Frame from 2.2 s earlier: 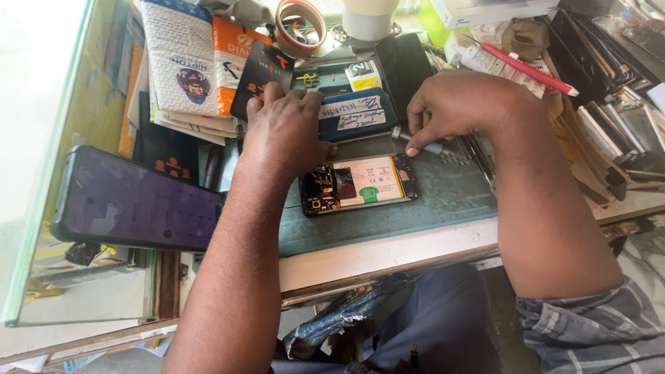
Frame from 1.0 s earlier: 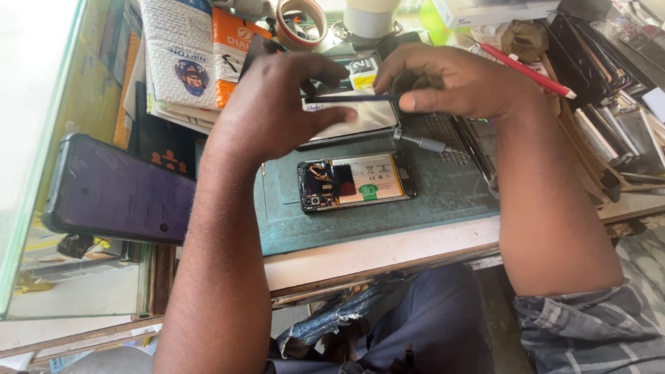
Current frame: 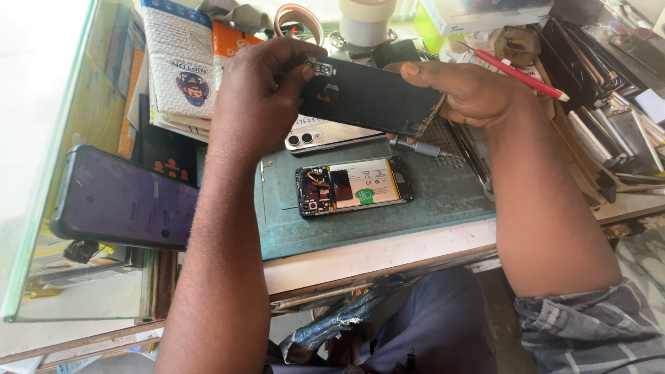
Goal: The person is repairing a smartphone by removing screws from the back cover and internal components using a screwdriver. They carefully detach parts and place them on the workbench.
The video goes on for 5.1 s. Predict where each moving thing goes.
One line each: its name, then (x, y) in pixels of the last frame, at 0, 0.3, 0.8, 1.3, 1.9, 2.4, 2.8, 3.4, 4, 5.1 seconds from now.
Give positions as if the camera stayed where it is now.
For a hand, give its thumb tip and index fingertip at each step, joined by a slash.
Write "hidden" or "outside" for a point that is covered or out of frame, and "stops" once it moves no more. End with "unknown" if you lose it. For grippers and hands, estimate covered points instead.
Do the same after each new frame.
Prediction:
blue phone back cover with label: (368, 97) (363, 103) (360, 98) (348, 81) (352, 108) (343, 112) stops
grey precision screwdriver: (425, 149) (425, 149) (425, 149) (425, 149) (425, 149) (423, 143) (457, 146) (443, 151) (444, 153) (455, 149)
opened smartphone with exposed battery: (353, 186) (353, 186) (353, 186) (353, 186) (353, 186) (362, 188) (366, 197) (364, 195) (365, 194) (383, 188)
left hand: (307, 70)/(312, 54) (303, 68)/(301, 57) (291, 81)/(316, 66) (276, 59)/(299, 34) (343, 131)/(342, 129) (384, 214)/(359, 169) (389, 218)/(380, 166) (381, 169)/(374, 154) (371, 221)/(360, 169) (335, 159)/(336, 160)
right hand: (411, 69)/(382, 79) (401, 77)/(370, 94) (388, 91)/(353, 101) (374, 110)/(351, 68) (366, 127)/(351, 85) (426, 152)/(430, 136) (449, 158)/(472, 116) (437, 164)/(463, 111) (438, 166)/(461, 113) (441, 160)/(480, 108)

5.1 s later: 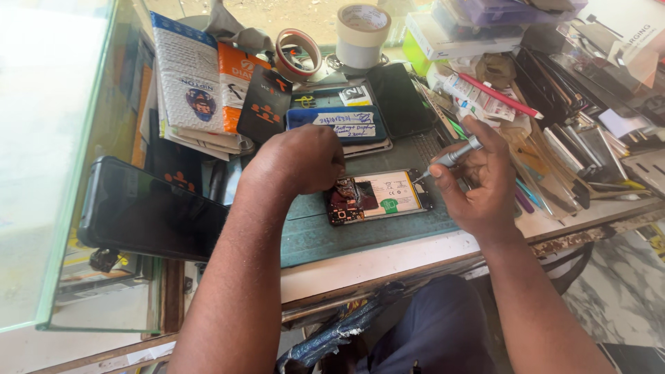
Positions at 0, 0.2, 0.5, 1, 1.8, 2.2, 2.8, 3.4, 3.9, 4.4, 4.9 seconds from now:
blue phone back cover with label: (338, 124) (338, 124) (338, 124) (338, 124) (338, 124) (338, 124) (338, 124) (334, 123) (334, 119) (344, 99) (349, 83)
grey precision screwdriver: (449, 158) (454, 149) (455, 148) (426, 154) (360, 141) (356, 144) (395, 117) (401, 127) (401, 126) (401, 123) (415, 111)
left hand: (333, 169)/(333, 170) (332, 175)/(333, 175) (332, 174)/(336, 173) (332, 195)/(336, 178) (332, 191)/(317, 162) (331, 191)/(318, 164) (309, 146)/(306, 131) (299, 143)/(290, 130) (296, 140)/(286, 126) (317, 102)/(302, 80) (319, 87)/(302, 57)
right hand: (435, 169)/(469, 121) (441, 160)/(475, 112) (443, 157)/(474, 111) (417, 163)/(439, 114) (364, 159)/(363, 105) (360, 164)/(354, 114) (395, 125)/(395, 82) (383, 140)/(384, 129) (387, 138)/(391, 127) (373, 143)/(390, 129) (390, 113)/(400, 105)

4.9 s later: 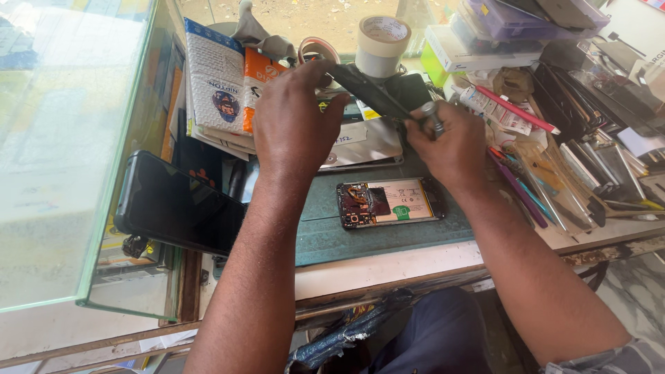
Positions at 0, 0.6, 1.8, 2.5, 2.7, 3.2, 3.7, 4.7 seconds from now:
blue phone back cover with label: (371, 93) (380, 106) (364, 152) (355, 147) stops
grey precision screwdriver: (435, 123) (459, 113) (403, 136) (398, 137) (395, 142) (378, 155) (375, 159) (374, 159)
left hand: (344, 97)/(329, 67) (339, 86)/(317, 88) (333, 165)/(338, 157) (327, 156)/(328, 151) (328, 155)/(329, 156) (332, 192)/(324, 167) (335, 196)/(325, 166) (333, 194)/(330, 170)
right hand: (409, 123)/(418, 117) (428, 106)/(436, 105) (390, 150)/(398, 130) (386, 150)/(395, 136) (384, 157)/(401, 110) (369, 169)/(370, 125) (365, 174)/(362, 134) (383, 165)/(365, 114)

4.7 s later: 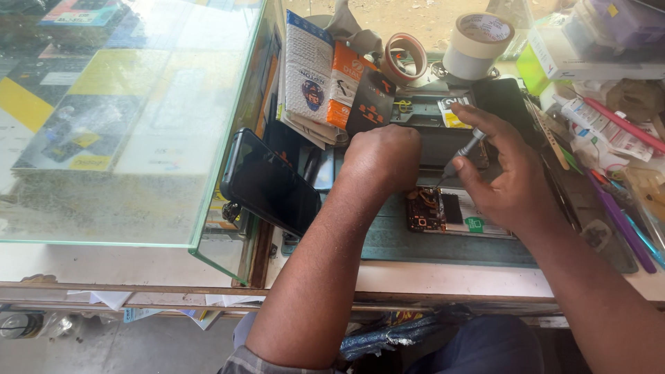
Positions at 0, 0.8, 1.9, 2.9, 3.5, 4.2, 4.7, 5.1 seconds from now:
grey precision screwdriver: (459, 158) (457, 159) (471, 145) (494, 122) (474, 159) (461, 172) (463, 177) (461, 179)
left hand: (404, 188)/(403, 165) (403, 190)/(398, 164) (402, 191)/(396, 163) (397, 174)/(400, 162) (402, 183)/(396, 163) (420, 210)/(396, 168) stops
right hand: (467, 166)/(460, 110) (475, 166)/(456, 120) (469, 156)/(485, 105) (502, 110)/(503, 107) (459, 173)/(476, 124) (445, 189)/(460, 148) (444, 196)/(460, 158) (448, 194)/(455, 160)

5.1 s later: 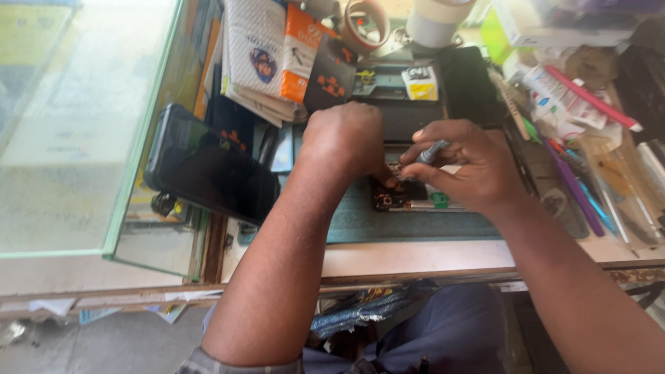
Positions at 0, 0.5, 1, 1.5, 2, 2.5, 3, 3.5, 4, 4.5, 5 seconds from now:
grey precision screwdriver: (425, 157) (422, 155) (424, 156) (422, 155) (424, 157) (422, 156) (424, 146) (441, 122) (456, 88) (467, 91) (452, 131)
left hand: (388, 189)/(361, 152) (387, 190)/(364, 149) (386, 188)/(363, 147) (389, 189)/(369, 146) (389, 191)/(370, 148) (390, 189)/(372, 147) (390, 185)/(375, 146) (385, 189)/(364, 150) (383, 186)/(366, 148) (393, 184)/(381, 145) (392, 188)/(379, 150)
right hand: (413, 172)/(419, 136) (435, 162)/(419, 122) (444, 163)/(418, 127) (447, 153)/(413, 116) (446, 161)/(418, 119) (432, 160)/(420, 119) (420, 165)/(417, 106) (432, 138)/(454, 72) (449, 93)/(449, 88) (447, 99)/(458, 89) (437, 151)/(462, 88)

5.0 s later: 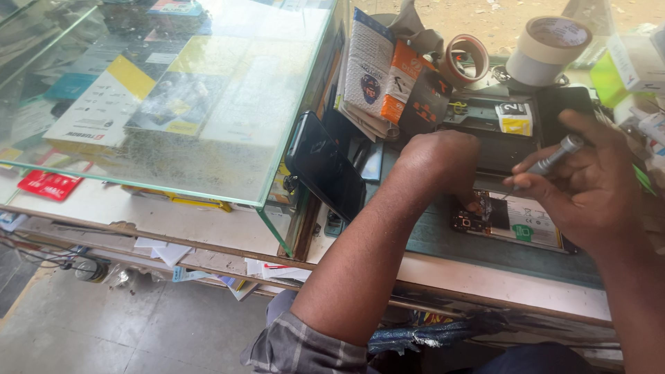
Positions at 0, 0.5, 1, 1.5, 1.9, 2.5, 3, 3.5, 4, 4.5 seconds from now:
grey precision screwdriver: (542, 166) (507, 198) (503, 200) (505, 201) (506, 208) (505, 203) stops
left hand: (468, 214)/(457, 177) (454, 210)/(435, 178) (456, 211)/(440, 178) (459, 216)/(443, 178) (458, 215)/(443, 175) stops
right hand: (523, 183)/(559, 126) (493, 216)/(505, 170) (486, 222)/(497, 177) (485, 222)/(498, 178) (484, 231)/(502, 188) (491, 217)/(490, 176) (515, 216)/(498, 177) (515, 214)/(494, 180) (514, 209)/(493, 175) (519, 208)/(495, 176)

